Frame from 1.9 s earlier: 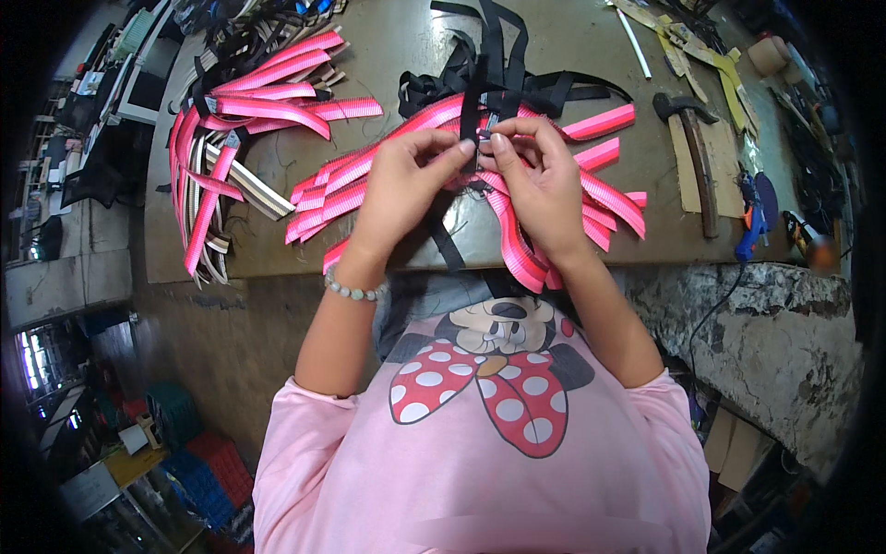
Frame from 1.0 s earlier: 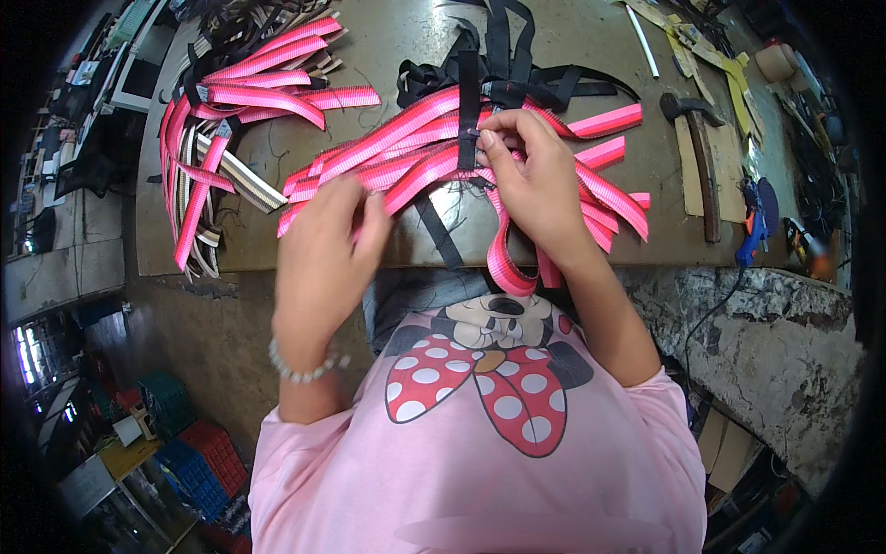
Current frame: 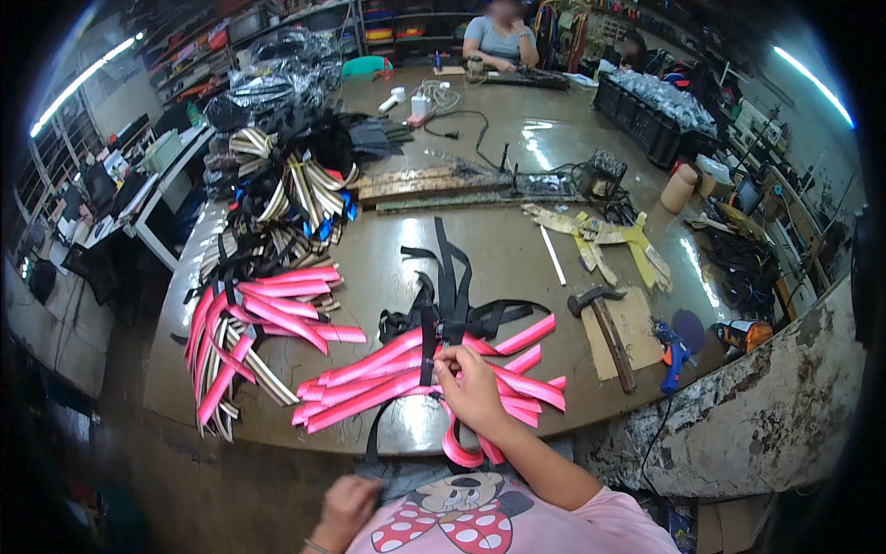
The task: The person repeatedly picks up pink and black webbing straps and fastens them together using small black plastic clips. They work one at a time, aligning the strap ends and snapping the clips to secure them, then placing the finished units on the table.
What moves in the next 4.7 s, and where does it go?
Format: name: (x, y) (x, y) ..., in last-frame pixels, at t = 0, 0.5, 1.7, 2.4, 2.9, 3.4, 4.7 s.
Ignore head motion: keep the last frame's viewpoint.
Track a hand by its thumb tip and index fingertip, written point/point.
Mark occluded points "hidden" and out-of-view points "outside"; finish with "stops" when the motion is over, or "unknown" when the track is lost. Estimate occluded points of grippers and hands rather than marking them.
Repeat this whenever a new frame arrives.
pink and black webbing strap: (428, 374) (428, 374) (435, 366) (417, 351) stops
small metal blade: hidden hidden (549, 306) (422, 349) (417, 352) (425, 344) (435, 355)
left hand: (374, 493)/(380, 484) (360, 495)/(359, 492) (379, 350)/(387, 355) (405, 363)/(405, 363) (405, 363)/(403, 365) (407, 360)/(403, 364) (406, 382)/(401, 378)
right hand: (436, 363)/(439, 359) (435, 365)/(436, 359) (557, 310)/(552, 303) (430, 353)/(430, 347) (426, 359)/(425, 351) (432, 344)/(429, 338) (447, 357)/(447, 351)

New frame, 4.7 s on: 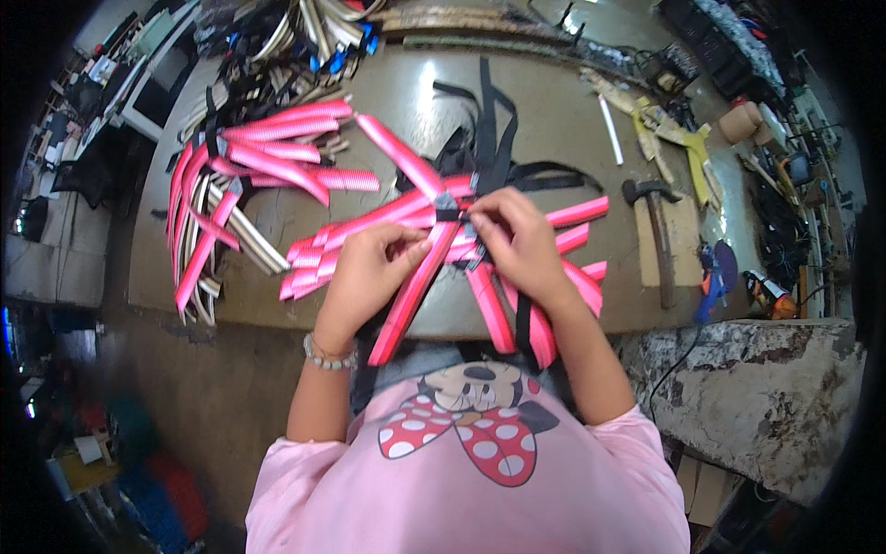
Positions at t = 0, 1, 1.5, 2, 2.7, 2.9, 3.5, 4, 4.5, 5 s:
pink and black webbing strap: (447, 211) (450, 219) (450, 219) (450, 219) (424, 163) (202, 74) (222, 148) stops
small metal blade: (464, 215) hidden hidden (492, 187) (566, 168) (551, 168) (524, 173) (506, 205) (484, 220) (495, 199)
left hand: (424, 246)/(417, 240) (347, 346)/(354, 339) (311, 380)/(308, 372) (238, 342)/(231, 303) (364, 160)/(372, 139) (162, 105)/(166, 91) (461, 205)/(452, 175) (482, 226)/(481, 206) (471, 222)/(463, 212) (295, 211)/(275, 198)
right hand: (479, 220)/(479, 211) (472, 212)/(473, 206) (473, 211)/(473, 204) (500, 190)/(497, 184) (569, 177)/(563, 167) (560, 182)/(555, 171) (533, 180)/(529, 174) (512, 210)/(510, 208) (493, 227)/(495, 216) (503, 206)/(503, 200)

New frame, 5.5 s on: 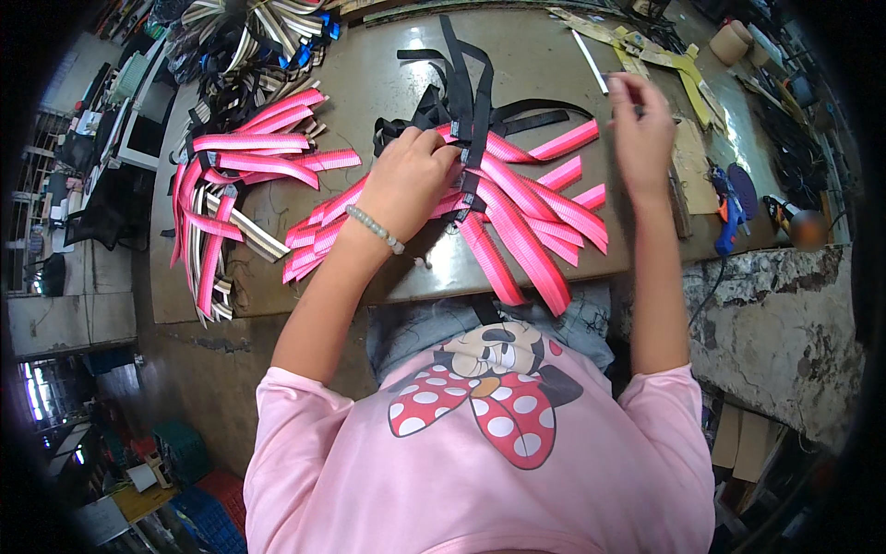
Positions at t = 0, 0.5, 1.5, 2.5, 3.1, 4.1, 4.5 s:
pink and black webbing strap: (464, 157) (444, 158) (453, 160) (445, 160) (450, 159) (456, 162) outside
small metal blade: (608, 76) (609, 86) (470, 163) (449, 154) (469, 133) (619, 164) (624, 162)
left hand: (451, 169)/(452, 151) (423, 157)/(413, 147) (453, 186)/(447, 184) (430, 163)/(422, 165) (366, 192)/(360, 190) (441, 146)/(460, 137) (204, 48)/(197, 29)
right hand: (615, 86)/(617, 81) (614, 92)/(613, 88) (481, 165)/(481, 155) (458, 155)/(459, 150) (476, 133)/(476, 127) (624, 173)/(623, 165) (629, 171)/(626, 163)

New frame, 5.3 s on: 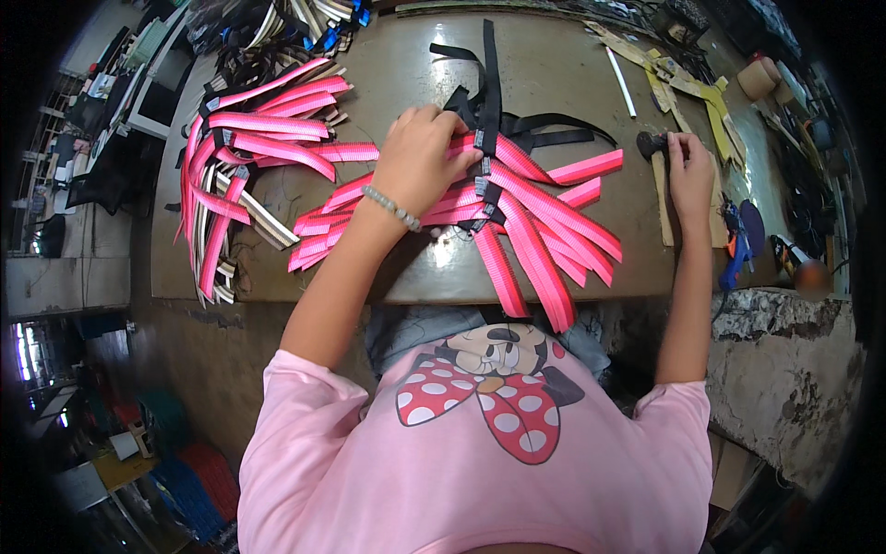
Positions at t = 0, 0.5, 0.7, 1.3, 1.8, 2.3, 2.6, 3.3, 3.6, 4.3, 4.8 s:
pink and black webbing strap: (483, 141) (457, 180) (460, 172) (454, 183) (457, 188) (457, 188) (454, 190) (455, 187) (455, 187) (438, 190) (440, 198)
small metal blade: (666, 136) (472, 156) (479, 154) (456, 167) (474, 160) (476, 160) (468, 176) (471, 168) (498, 149) (449, 183) (448, 178)
left hand: (474, 156)/(457, 129) (457, 198)/(441, 172) (468, 178)/(449, 177) (437, 172)/(434, 178) (350, 220)/(347, 236) (459, 213)/(456, 187) (450, 211)/(441, 198) (331, 247)/(310, 248) (455, 207)/(439, 177) (433, 208)/(424, 209) (428, 207)/(421, 196)
right hand: (670, 134)/(673, 139) (475, 148)/(479, 156) (484, 150)/(484, 155) (461, 167)/(471, 170) (478, 152)/(481, 160) (478, 155)/(480, 163) (471, 189)/(479, 194) (477, 166)/(479, 172) (514, 145)/(511, 151) (457, 179)/(457, 182) (453, 181)/(457, 182)

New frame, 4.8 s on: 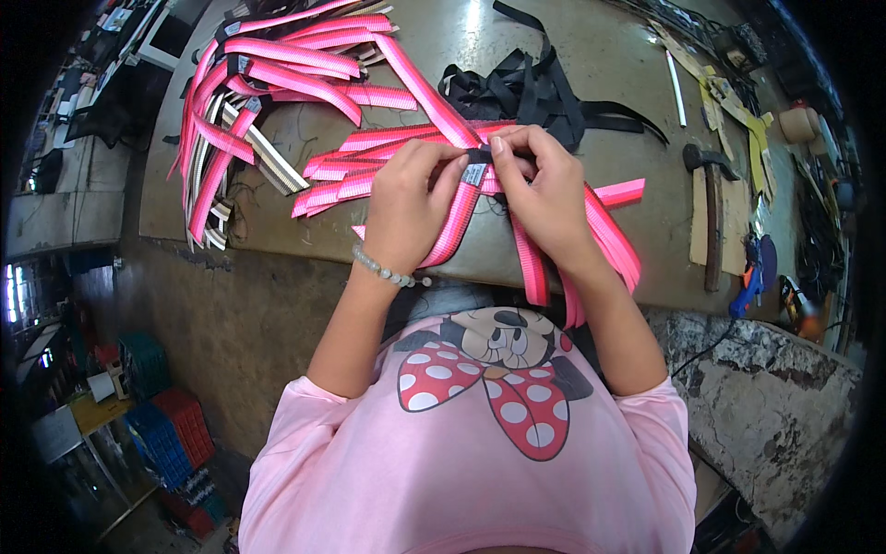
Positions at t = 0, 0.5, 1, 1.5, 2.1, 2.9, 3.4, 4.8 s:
pink and black webbing strap: (476, 163) (466, 164) (473, 161) (474, 155) (222, 59) (237, 65) stops
small metal blade: (489, 144) (499, 134) (509, 125) (596, 110) (590, 110) (519, 145) (532, 122) (546, 123)
left hand: (461, 171)/(454, 157) (451, 167)/(442, 161) (310, 161)/(301, 137) (469, 146)/(448, 119) (258, 38)/(240, 37) (499, 141)/(497, 127) (510, 127)/(492, 120) (267, 203)/(265, 223)
right hand: (494, 148)/(497, 150) (476, 161)/(488, 159) (517, 121)/(510, 127) (608, 120)/(594, 122) (603, 119)/(592, 120) (528, 147)/(529, 138) (535, 124)/(537, 122) (554, 122)/(550, 120)

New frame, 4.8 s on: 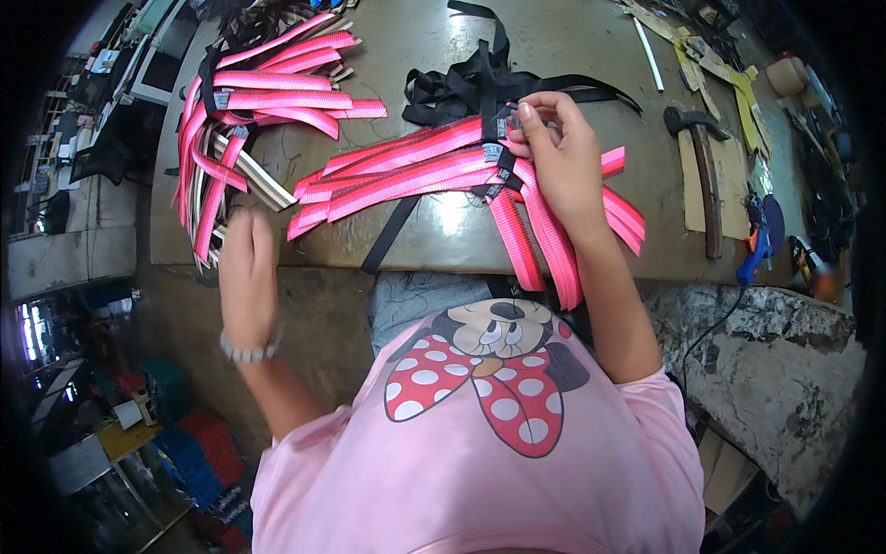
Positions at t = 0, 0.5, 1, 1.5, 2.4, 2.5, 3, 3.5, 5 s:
pink and black webbing strap: (494, 129) (492, 128) (464, 51) (468, 130) (475, 132) (475, 133) (474, 130) stops
small metal blade: (514, 108) (521, 106) (625, 77) (491, 120) (505, 120) (505, 125) (493, 135) (482, 144) (631, 157)
left hand: (259, 220)/(261, 239) (472, 142)/(468, 116) (433, 72)/(427, 71) (456, 150)/(453, 130) (470, 154)/(468, 127) (473, 154)/(469, 128) (475, 150)/(468, 138) (438, 145)/(431, 116) (431, 113)/(470, 91)
right hand: (521, 106)/(519, 104) (527, 102)/(525, 100) (637, 87)/(622, 75) (498, 121)/(497, 114) (514, 126)/(515, 116) (514, 126)/(516, 116) (512, 116)/(513, 107) (494, 148)/(494, 141) (636, 164)/(633, 158)

